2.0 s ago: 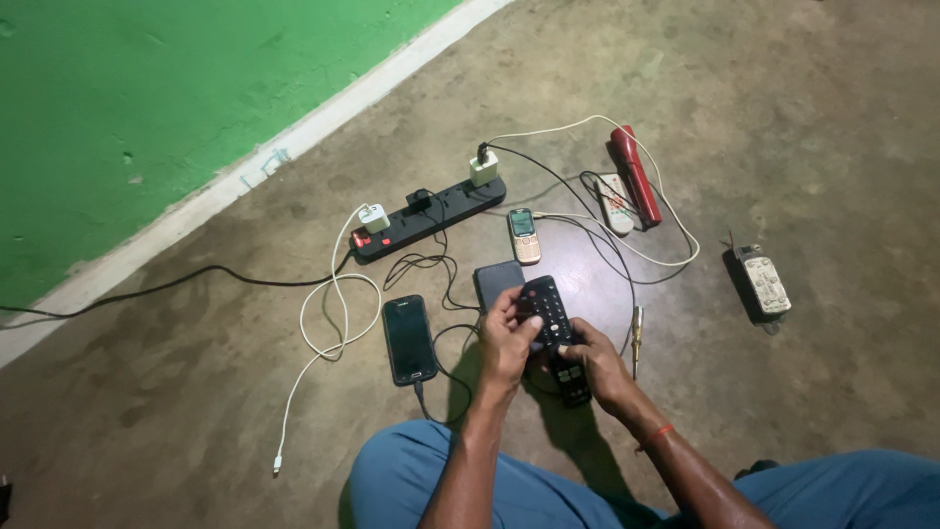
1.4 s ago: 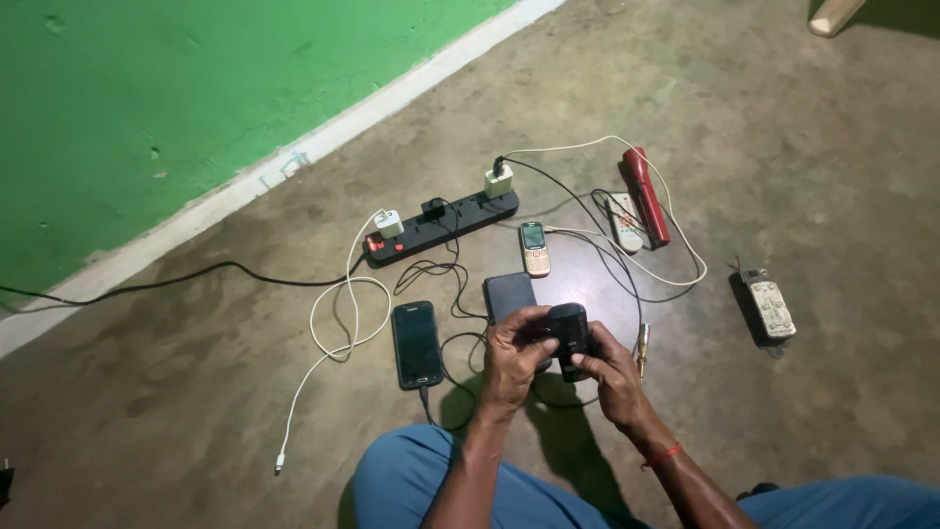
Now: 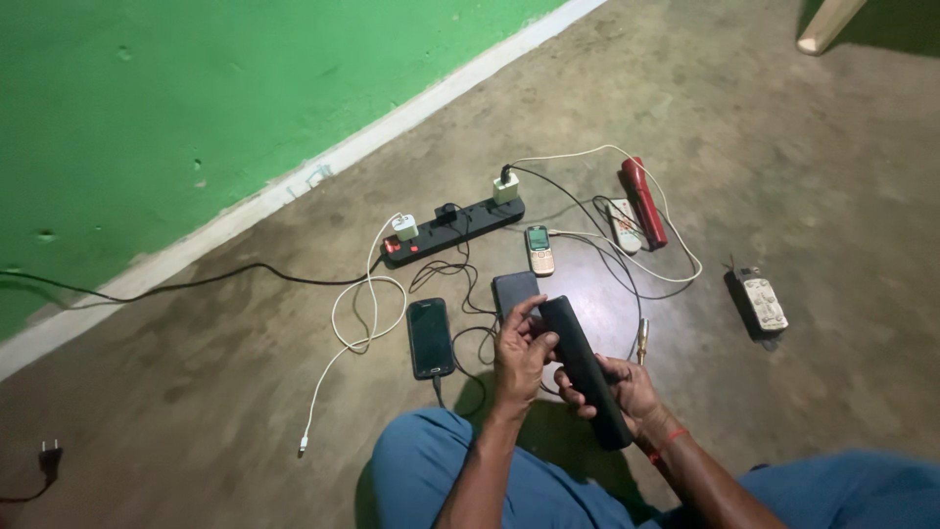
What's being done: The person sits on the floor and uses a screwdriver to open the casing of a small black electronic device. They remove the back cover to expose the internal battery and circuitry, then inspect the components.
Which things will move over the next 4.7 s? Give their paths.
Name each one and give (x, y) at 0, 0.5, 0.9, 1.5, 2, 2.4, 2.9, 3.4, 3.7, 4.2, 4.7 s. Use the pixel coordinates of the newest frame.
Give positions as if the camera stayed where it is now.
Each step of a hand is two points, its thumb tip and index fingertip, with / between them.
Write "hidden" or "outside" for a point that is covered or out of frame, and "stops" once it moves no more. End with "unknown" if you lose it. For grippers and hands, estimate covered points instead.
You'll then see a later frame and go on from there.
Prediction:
black TV remote: (585, 372) (586, 385) (589, 382) (587, 357) (603, 349) (608, 340) (616, 305) (613, 282) (613, 273) (607, 254) (598, 239)
left hand: (558, 334)/(545, 298) (548, 348)/(535, 317) (584, 386)/(580, 359) (603, 402)/(577, 365) (603, 410)/(593, 359) (609, 416)/(585, 356) (605, 406)/(585, 354) (603, 401)/(584, 356) (604, 399)/(586, 356) (601, 402)/(590, 362) (602, 407)/(593, 371)
right hand: (597, 353)/(555, 357) (592, 364)/(565, 369) (604, 386)/(587, 364) (598, 377)/(588, 353) (597, 387)/(605, 361) (600, 396)/(607, 378) (617, 346)/(630, 334) (609, 318)/(630, 309) (616, 304)/(632, 297) (614, 283)/(625, 276) (600, 275)/(611, 266)

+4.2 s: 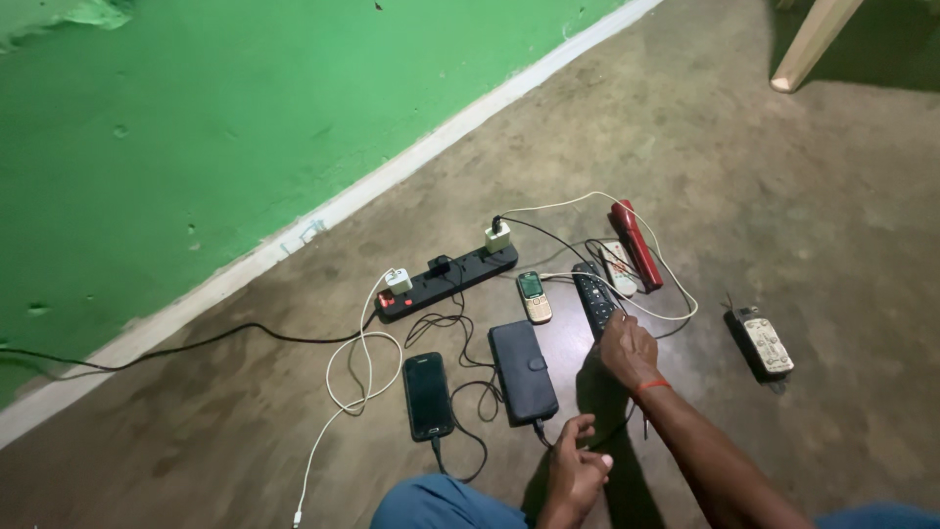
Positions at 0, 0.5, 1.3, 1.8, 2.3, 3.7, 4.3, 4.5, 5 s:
small black device with beige panel: (764, 344) (764, 344) (764, 344) (764, 344) (764, 344) (764, 344) (748, 341) (747, 344) (697, 320)
left hand: (603, 462)/(589, 418) (605, 466)/(593, 427) (602, 452)/(591, 418) (582, 445)/(578, 420) (581, 446)/(577, 419) (648, 500)/(645, 429) (639, 493)/(633, 428) (638, 490)/(631, 426) (623, 481)/(617, 427)
right hand: (607, 333)/(617, 325) (592, 325)/(603, 316) (603, 393)/(605, 373) (644, 397)/(654, 386) (648, 399)/(650, 370) (699, 372)/(704, 358) (739, 369)/(763, 347) (745, 370)/(766, 356) (700, 349)/(723, 327)

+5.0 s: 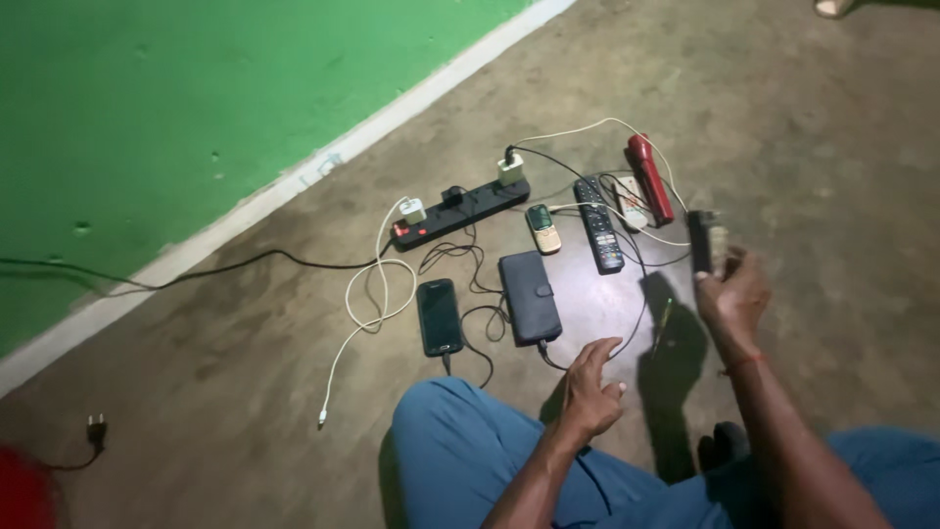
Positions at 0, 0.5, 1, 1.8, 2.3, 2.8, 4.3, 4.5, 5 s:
small black device with beige panel: (707, 245) (582, 350) (562, 360) (575, 349) (576, 348) (574, 350) (579, 357) stops
left hand: (619, 385)/(618, 338) (587, 359)/(571, 334) (571, 361)/(544, 336) (568, 363)/(561, 339) (571, 357)/(569, 338) (568, 359)/(564, 336) (555, 354)/(552, 338) (556, 352)/(553, 336) (558, 350)/(549, 330)
right hand: (707, 273)/(732, 253) (601, 372)/(595, 327) (575, 383)/(571, 340) (588, 379)/(585, 334) (585, 377)/(587, 330) (583, 382)/(587, 333) (607, 388)/(588, 339) (609, 385)/(589, 339) (603, 379)/(593, 335)

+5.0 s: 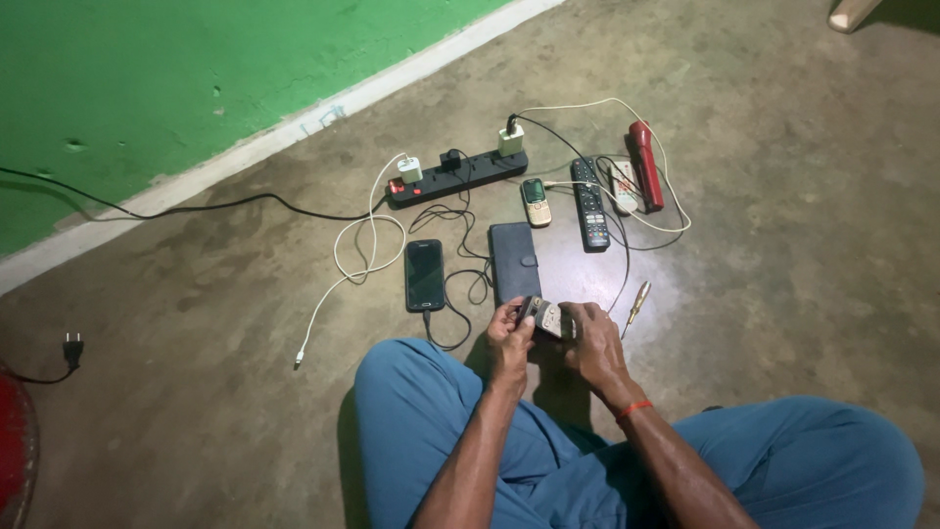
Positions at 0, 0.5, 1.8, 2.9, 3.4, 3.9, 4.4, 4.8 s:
left hand: (529, 318)/(523, 299) (509, 311)/(522, 306) (515, 309)/(513, 305) (523, 326)/(524, 306) (526, 311)/(537, 297) stops
right hand: (568, 347)/(563, 305) (566, 348)/(561, 306) (560, 349)/(556, 311) (555, 349)/(559, 307) (546, 345)/(558, 303) (544, 346)/(557, 305) (566, 330)/(563, 306) (572, 325)/(567, 311)

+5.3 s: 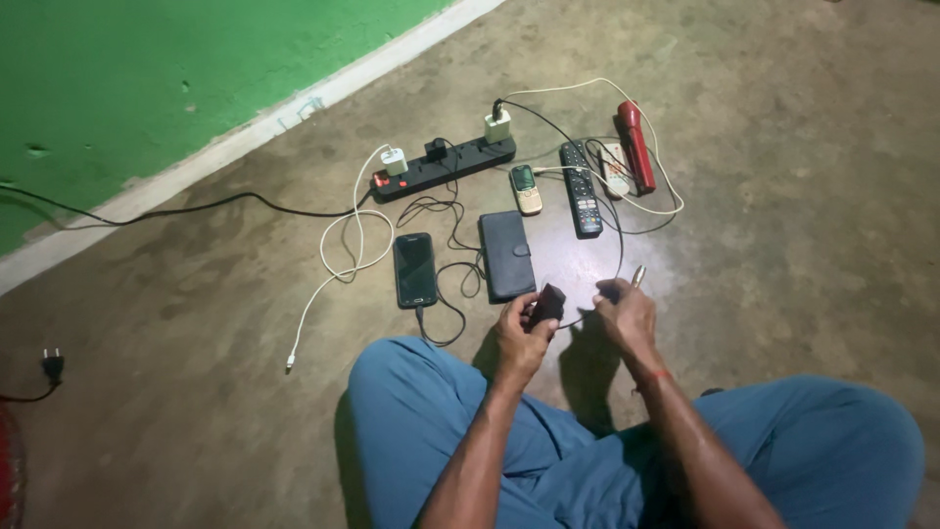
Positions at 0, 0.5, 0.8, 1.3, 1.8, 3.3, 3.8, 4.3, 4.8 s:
small black device with beige panel: (545, 307) (568, 333) (572, 335) (565, 339) (553, 335) (544, 326) stops
yellow tester screwdriver: (636, 279) (639, 286) (646, 286) (632, 276) (603, 292) (579, 311) stops
left hand: (554, 321)/(538, 296) (571, 355)/(560, 301) (573, 358)/(568, 309) (541, 354)/(542, 314) (524, 346)/(523, 317) (535, 345)/(533, 304) stops
right hand: (596, 296)/(602, 283) (623, 293)/(639, 280) (634, 299)/(647, 282) (629, 280)/(650, 251) (603, 283)/(612, 262) (571, 306)/(577, 282) (564, 308)/(571, 284) (564, 307)/(564, 286) (569, 308)/(564, 287)

